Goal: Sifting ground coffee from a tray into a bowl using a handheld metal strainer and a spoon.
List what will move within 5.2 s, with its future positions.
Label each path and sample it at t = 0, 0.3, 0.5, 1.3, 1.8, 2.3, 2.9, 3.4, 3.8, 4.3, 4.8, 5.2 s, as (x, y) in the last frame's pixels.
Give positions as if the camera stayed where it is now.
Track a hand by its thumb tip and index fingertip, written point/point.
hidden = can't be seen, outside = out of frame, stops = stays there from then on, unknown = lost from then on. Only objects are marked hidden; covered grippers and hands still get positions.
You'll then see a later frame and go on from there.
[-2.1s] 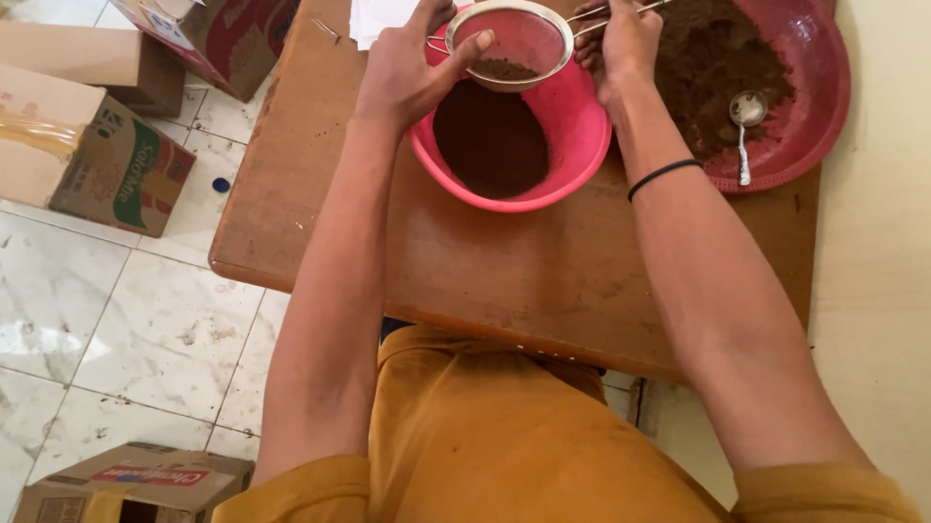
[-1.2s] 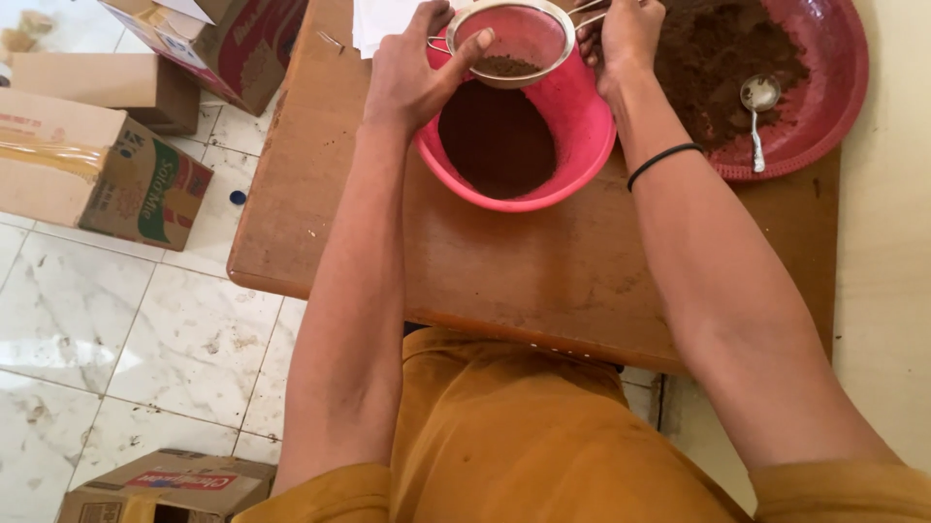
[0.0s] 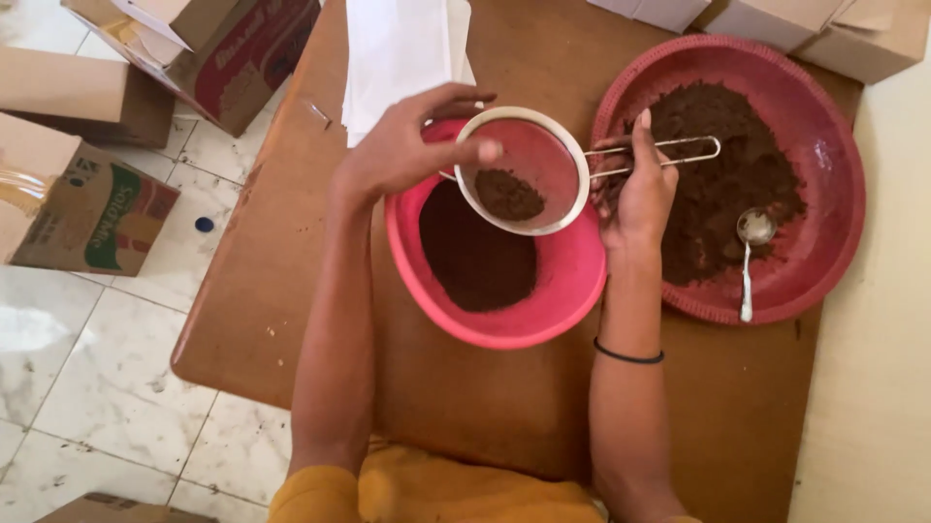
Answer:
metal mesh strainer with wire handle: (534, 170) (516, 167) (513, 171) (565, 160) (587, 183) (547, 173) (512, 176) (515, 169) (515, 169) (511, 161) (498, 176) (486, 176)
left hand: (495, 146)/(492, 97) (458, 184)/(468, 105) (461, 189)/(465, 106) (436, 148)/(455, 109) (410, 197)/(384, 160) (391, 195)/(402, 153) (459, 218)/(480, 87) (409, 85)/(470, 58) (403, 102)/(443, 46) (390, 109)/(418, 48) (381, 109)/(413, 47) (364, 120)/(402, 52)
right hand: (645, 114)/(601, 148) (632, 112)/(587, 146) (624, 111)/(582, 146) (699, 121)/(648, 143) (740, 153)/(674, 172) (681, 140)/(628, 162) (633, 131)/(583, 156) (639, 129)/(588, 155) (635, 129)/(587, 153) (629, 131)/(582, 156) (615, 128)/(571, 156) (579, 137)/(557, 160)

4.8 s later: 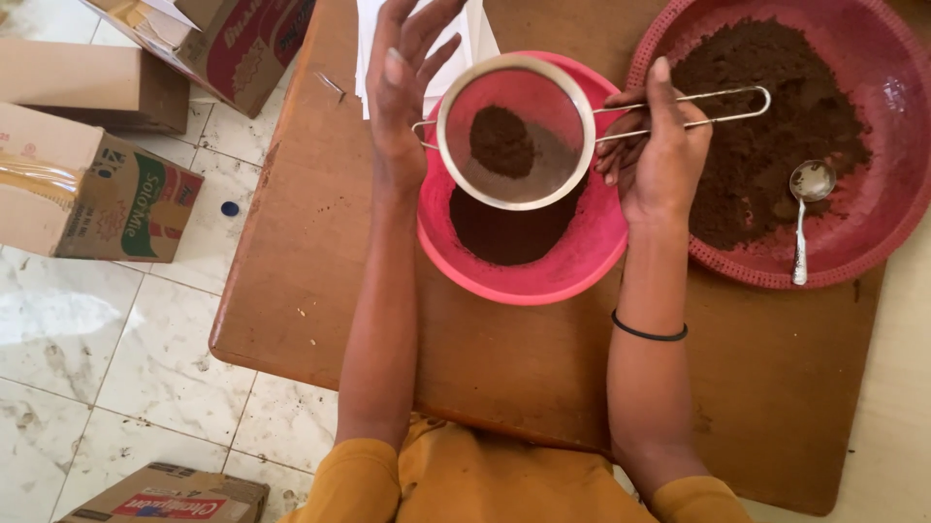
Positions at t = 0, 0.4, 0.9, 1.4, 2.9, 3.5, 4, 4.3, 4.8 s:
metal mesh strainer with wire handle: (528, 131) (515, 132) (507, 134) (524, 115) (527, 127) (520, 129) (523, 116) stops
left hand: (399, 59)/outside (381, 72)/outside (355, 74)/outside (364, 73)/outside (383, 71)/outside (380, 71)/outside (382, 68)/outside (419, 47)/outside (438, 47)/outside
right hand: (662, 64)/(609, 102) (619, 78)/(594, 108) (599, 92)/(591, 126) (617, 91)/(612, 126) (627, 97)/(615, 107) (615, 91)/(614, 119) (622, 87)/(615, 109) (622, 85)/(617, 102) (625, 86)/(620, 101)

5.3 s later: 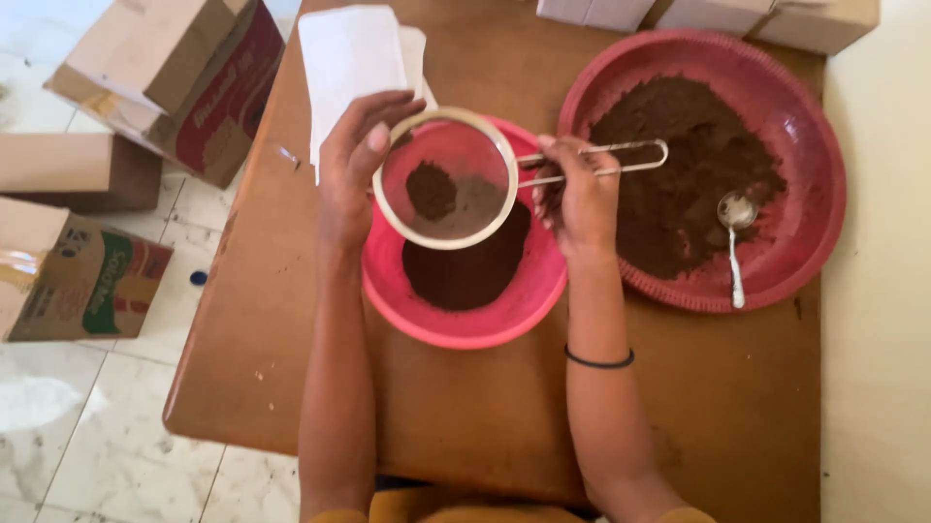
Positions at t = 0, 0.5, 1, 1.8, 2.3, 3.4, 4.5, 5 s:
left hand: (386, 125)/(410, 93) (373, 130)/(395, 82) (349, 126)/(365, 67) (348, 133)/(367, 77) (341, 122)/(363, 74) (353, 123)/(367, 68) (364, 129)/(373, 88) (369, 134)/(378, 89)

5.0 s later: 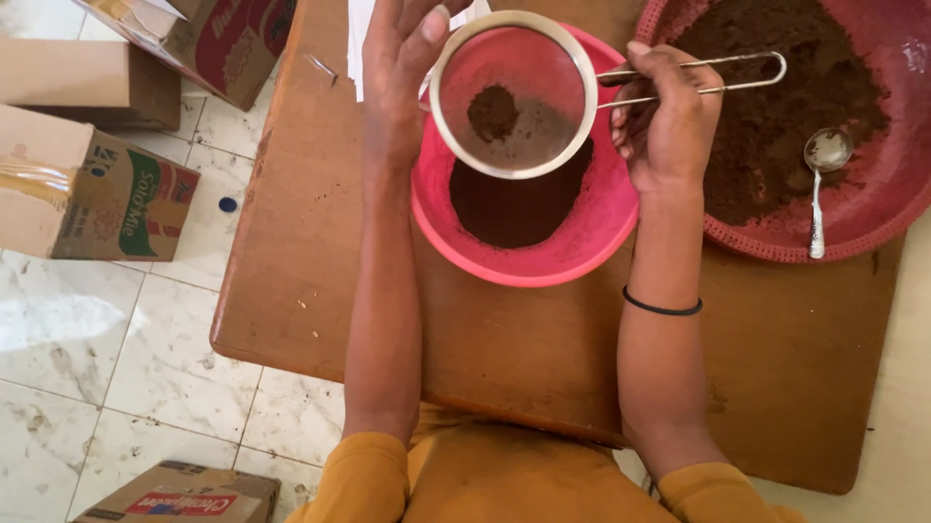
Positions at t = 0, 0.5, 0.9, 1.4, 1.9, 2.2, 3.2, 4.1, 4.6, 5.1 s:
left hand: (445, 20)/outside (417, 7)/outside (400, 5)/outside (398, 4)/outside (398, 5)/outside (406, 7)/outside stops

